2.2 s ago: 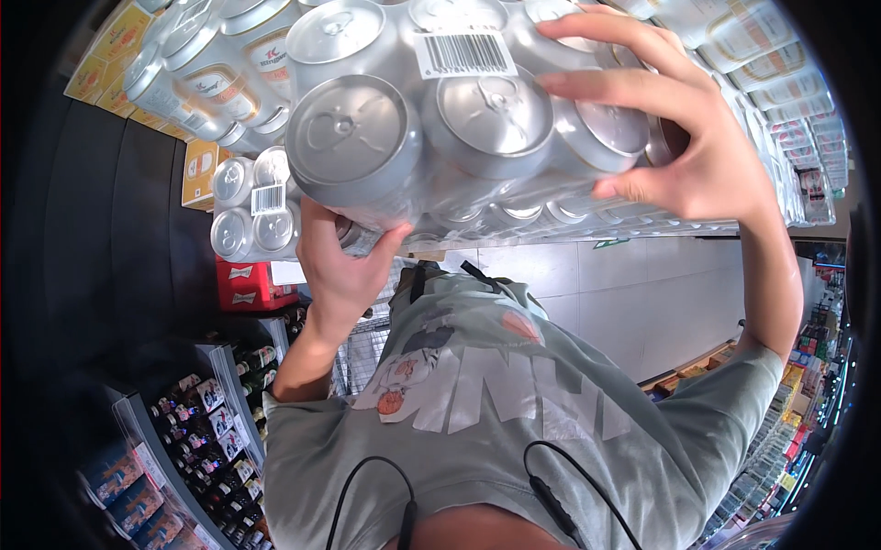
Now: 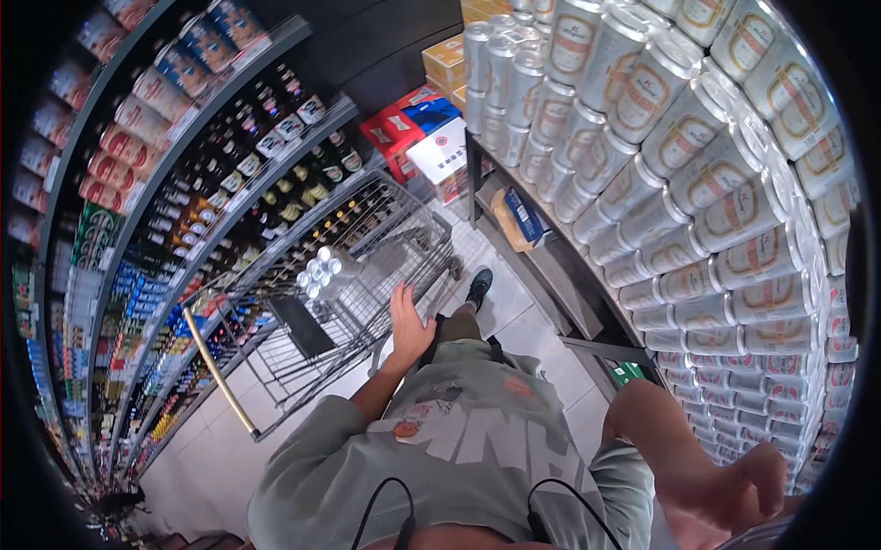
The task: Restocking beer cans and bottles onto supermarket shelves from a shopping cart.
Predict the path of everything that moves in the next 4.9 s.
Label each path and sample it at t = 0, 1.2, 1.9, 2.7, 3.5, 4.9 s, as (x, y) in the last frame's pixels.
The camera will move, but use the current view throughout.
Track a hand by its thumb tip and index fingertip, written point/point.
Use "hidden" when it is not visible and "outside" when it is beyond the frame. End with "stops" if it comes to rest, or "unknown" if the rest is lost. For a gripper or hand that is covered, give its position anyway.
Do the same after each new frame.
shrink-wrapped six-pack of silver beer cans: (319, 272) (319, 272) (324, 279) (337, 278) (333, 199) (539, 33)
wire shopping cart with a yellow handle: (337, 296) (347, 303) (341, 319) (341, 303) (342, 295) (352, 291)
left hand: (430, 315)/(409, 285) (274, 343)/(256, 349) (279, 370)/(261, 370) (274, 362)/(257, 361) (260, 349)/(239, 343) (490, 46)/(488, 14)

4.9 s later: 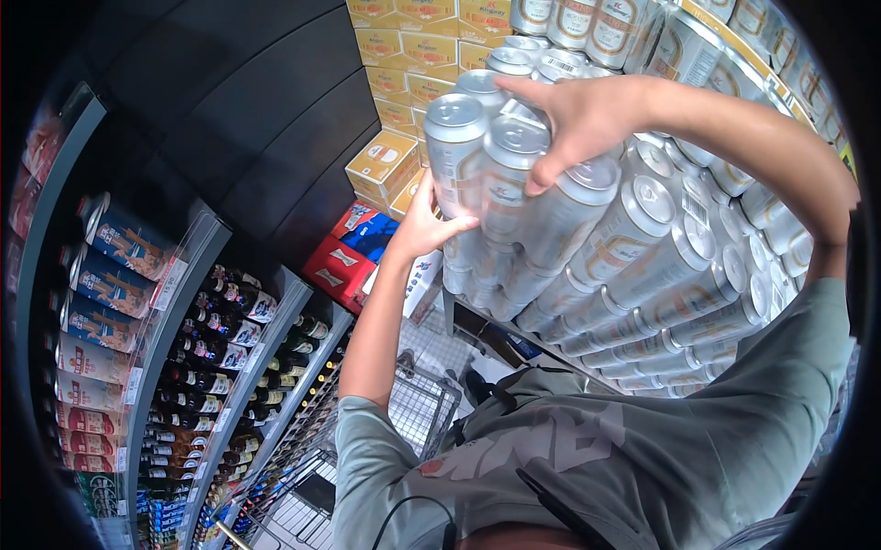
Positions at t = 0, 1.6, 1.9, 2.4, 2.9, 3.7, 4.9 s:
shrink-wrapped six-pack of silver beer cans: (516, 165) (504, 243) (491, 254) (515, 180) (515, 180) (511, 156) (501, 145)
right hand: (543, 187)/(510, 79) (529, 283)/(486, 195) (518, 362)/(484, 316) (511, 407)/(497, 393) (477, 403)/(470, 394) (650, 168)/(622, 118) (527, 82)/(545, 90)

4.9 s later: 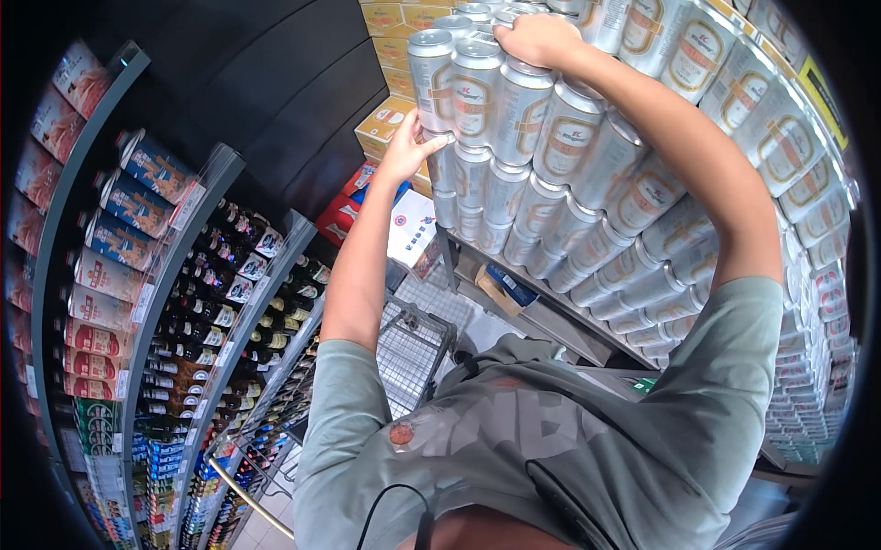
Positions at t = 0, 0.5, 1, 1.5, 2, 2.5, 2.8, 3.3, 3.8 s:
shrink-wrapped six-pack of silver beer cans: (478, 85) (473, 95) (470, 90) (476, 89) (475, 88) (481, 88) (487, 85) (484, 85) (476, 104)
left hand: (449, 141)/(434, 107) (447, 138)/(435, 109) (465, 148)/(427, 97) (467, 146)/(427, 99) (467, 145)/(428, 99) (466, 145)/(428, 100) (466, 144)/(428, 99) (472, 147)/(426, 98) (455, 179)/(413, 139)
right hand: (486, 26)/(510, 35) (481, 34)/(465, 26) (485, 95)/(473, 33) (519, 48)/(506, 21) (544, 62)/(545, 38) (553, 58)/(543, 33) (556, 57)/(537, 19) (548, 60)/(544, 33) (585, 120)/(588, 95)

